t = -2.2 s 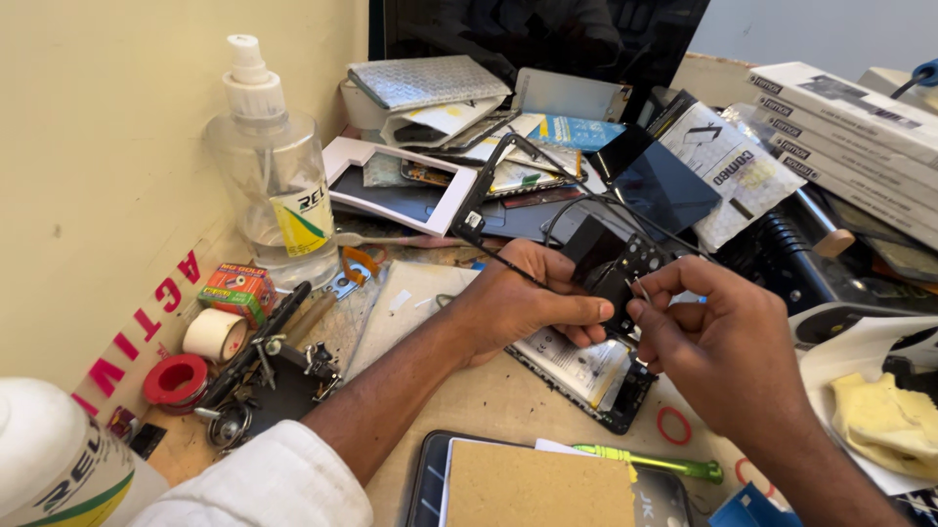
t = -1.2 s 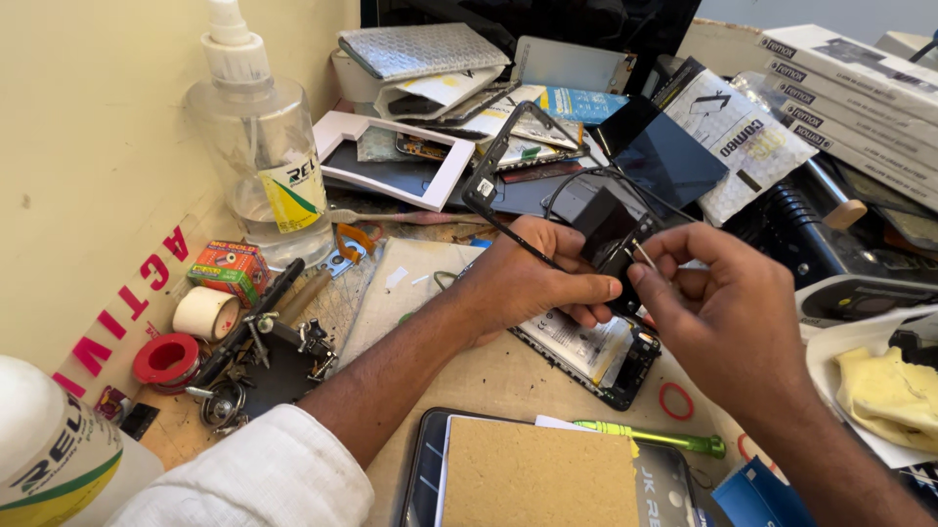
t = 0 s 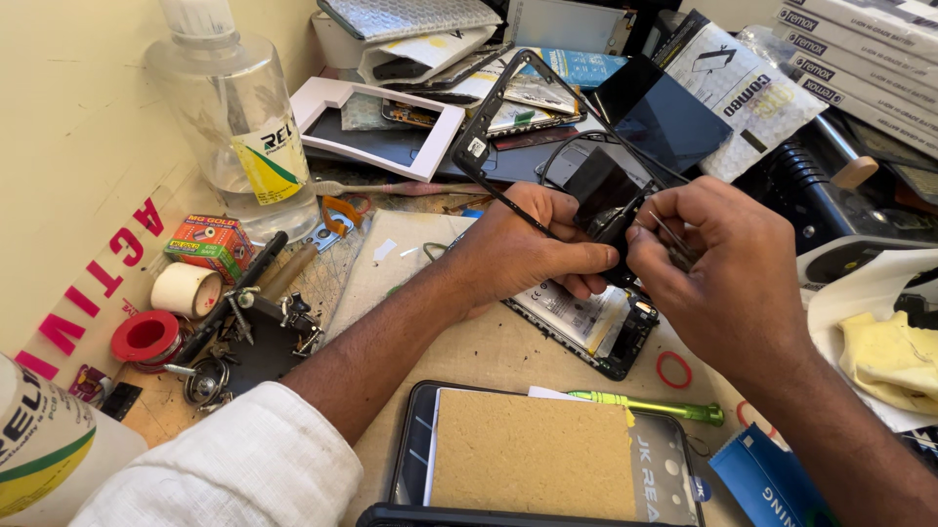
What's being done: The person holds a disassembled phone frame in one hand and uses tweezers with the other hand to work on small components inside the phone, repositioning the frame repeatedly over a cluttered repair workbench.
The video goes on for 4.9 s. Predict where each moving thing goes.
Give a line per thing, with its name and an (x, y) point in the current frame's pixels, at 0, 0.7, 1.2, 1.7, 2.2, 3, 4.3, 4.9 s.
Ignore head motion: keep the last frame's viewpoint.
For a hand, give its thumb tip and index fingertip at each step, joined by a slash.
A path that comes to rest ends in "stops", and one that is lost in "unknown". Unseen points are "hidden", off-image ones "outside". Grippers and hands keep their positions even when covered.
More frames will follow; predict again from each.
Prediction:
left hand: (612, 258)/(613, 255) (609, 253)/(612, 248) (605, 238)/(602, 239) stops
right hand: (640, 235)/(650, 226) (642, 239)/(648, 232) (646, 236)/(651, 232) (641, 245)/(648, 252) (637, 250)/(645, 262) (626, 256)/(637, 255) (653, 245)/(654, 235) (634, 249)/(641, 251)

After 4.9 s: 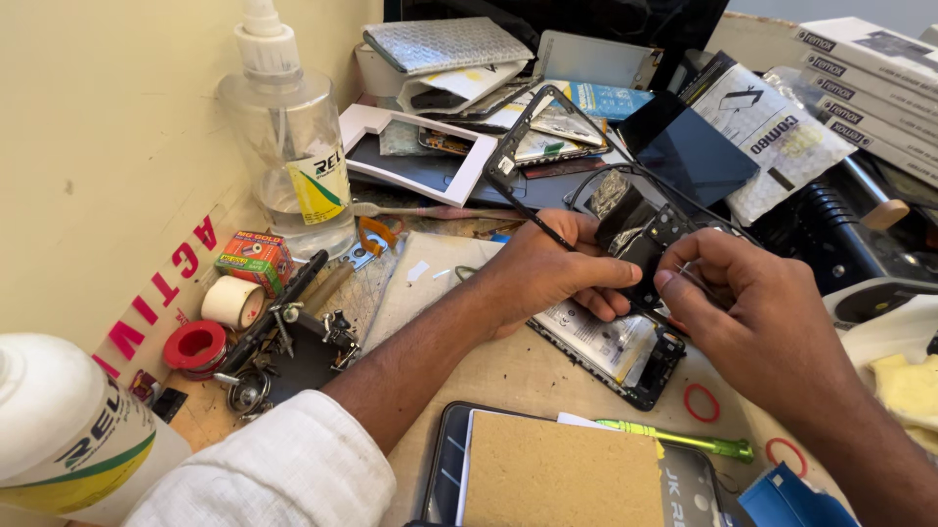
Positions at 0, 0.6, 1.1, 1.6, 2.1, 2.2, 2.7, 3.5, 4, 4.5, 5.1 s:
metal tweezers: (703, 288) (700, 292) (691, 296) (685, 288) (679, 293) (683, 291) (685, 273) (691, 272) (684, 277) (671, 277) (689, 278)
left hand: (633, 275)/(632, 269) (633, 273)/(634, 265) (631, 272)/(634, 264) (624, 291)/(636, 262) (627, 259)/(633, 251) (628, 254)/(633, 249) (623, 241)/(624, 237) (622, 240)/(623, 239) (623, 240)/(620, 238) (624, 241)/(621, 238) (629, 252)/(622, 241)
right hand: (665, 282)/(671, 284) (653, 286)/(662, 283) (647, 292)/(659, 287) (669, 294)/(673, 270) (651, 295)/(648, 271) (654, 292)/(650, 267) (669, 290)/(648, 257) (682, 280)/(664, 259) (684, 285)/(659, 263) (682, 286)/(666, 268) (667, 284)/(667, 264)

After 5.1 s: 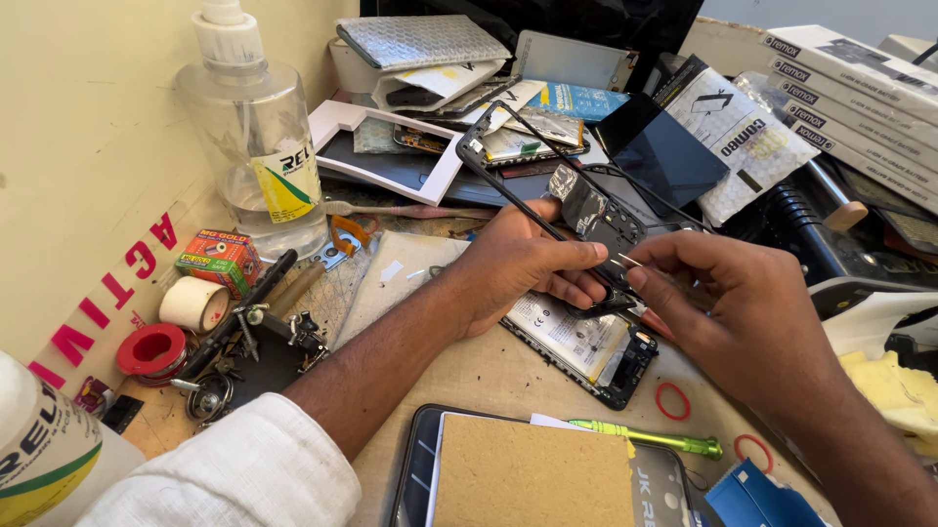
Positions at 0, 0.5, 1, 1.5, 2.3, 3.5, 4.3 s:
metal tweezers: (660, 278) (679, 289) (675, 290) (674, 290) (660, 293) (650, 291) (660, 289)
right hand: (638, 284)/(638, 264) (630, 287)/(640, 279) (618, 292)/(626, 282) (613, 302)/(626, 287) (622, 301)/(637, 292) (616, 292)/(626, 296) (619, 288)/(630, 291)

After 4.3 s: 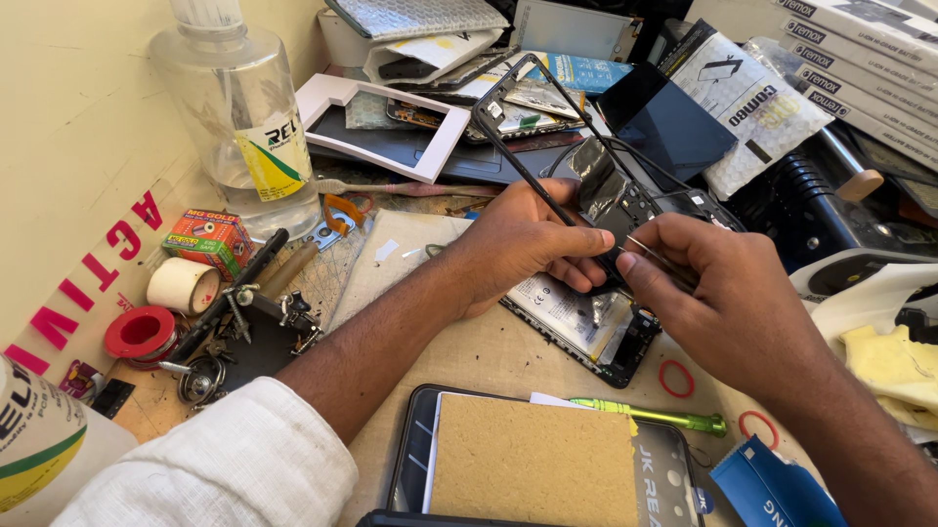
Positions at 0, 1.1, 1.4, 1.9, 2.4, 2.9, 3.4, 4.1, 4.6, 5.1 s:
metal tweezers: (664, 263) (657, 266) (655, 270) (652, 275) (653, 277) (646, 271) (643, 270) (637, 271) (635, 275) (656, 264)
left hand: (610, 240)/(603, 230) (599, 237)/(608, 230) (588, 230)/(607, 235) (586, 226)/(601, 241) (587, 225)/(597, 242) (588, 216)/(592, 243) (588, 216)/(591, 241) (584, 225)/(596, 247) (585, 234)/(596, 253) (586, 222)/(592, 243)
right hand: (622, 262)/(633, 266) (631, 273)/(644, 255) (627, 276)/(639, 257) (621, 282)/(631, 263) (622, 284)/(632, 271) (622, 282)/(632, 268) (622, 282)/(632, 269) (619, 283)/(627, 283) (617, 287)/(625, 290) (632, 273)/(630, 270)

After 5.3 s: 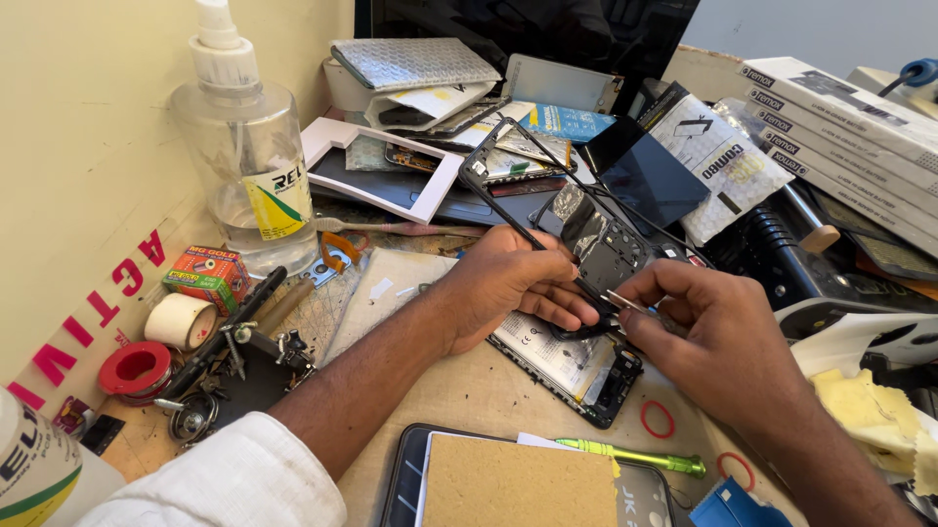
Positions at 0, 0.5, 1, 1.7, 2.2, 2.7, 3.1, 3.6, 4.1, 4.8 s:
metal tweezers: (642, 310) (633, 312) (626, 305) (630, 306) (626, 301) (624, 297) (634, 304) (642, 302) (629, 300) (621, 291)
left hand: (572, 264)/(574, 283) (572, 260)/(574, 276) (570, 255)/(568, 276) (572, 252)/(566, 276) (569, 252)/(562, 276) (566, 251)/(562, 271) (570, 251)/(569, 272) (569, 245)/(574, 265) (591, 276)/(586, 271) (591, 274)/(580, 265)
right hand: (627, 320)/(620, 310) (618, 312)/(620, 301) (617, 316)/(616, 299) (616, 314)/(618, 295) (618, 312)/(617, 293) (617, 306)/(618, 288) (619, 313)/(629, 293) stops

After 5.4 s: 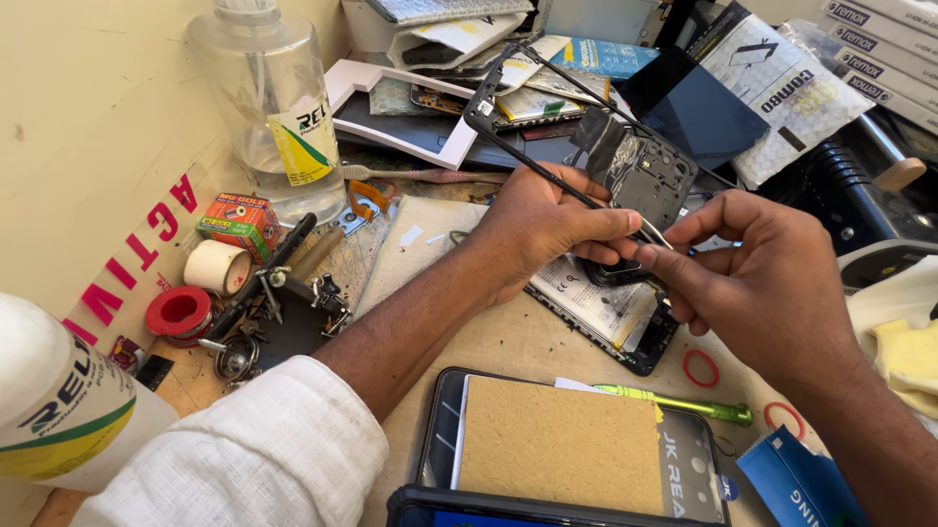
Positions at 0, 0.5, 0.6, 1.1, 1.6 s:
metal tweezers: (658, 240) (654, 234) (653, 234) (655, 222) (737, 216)
right hand: (657, 259)/(673, 253) (658, 252)/(670, 246) (657, 252)/(667, 245) (670, 237)/(671, 237) (724, 176)/(732, 185)

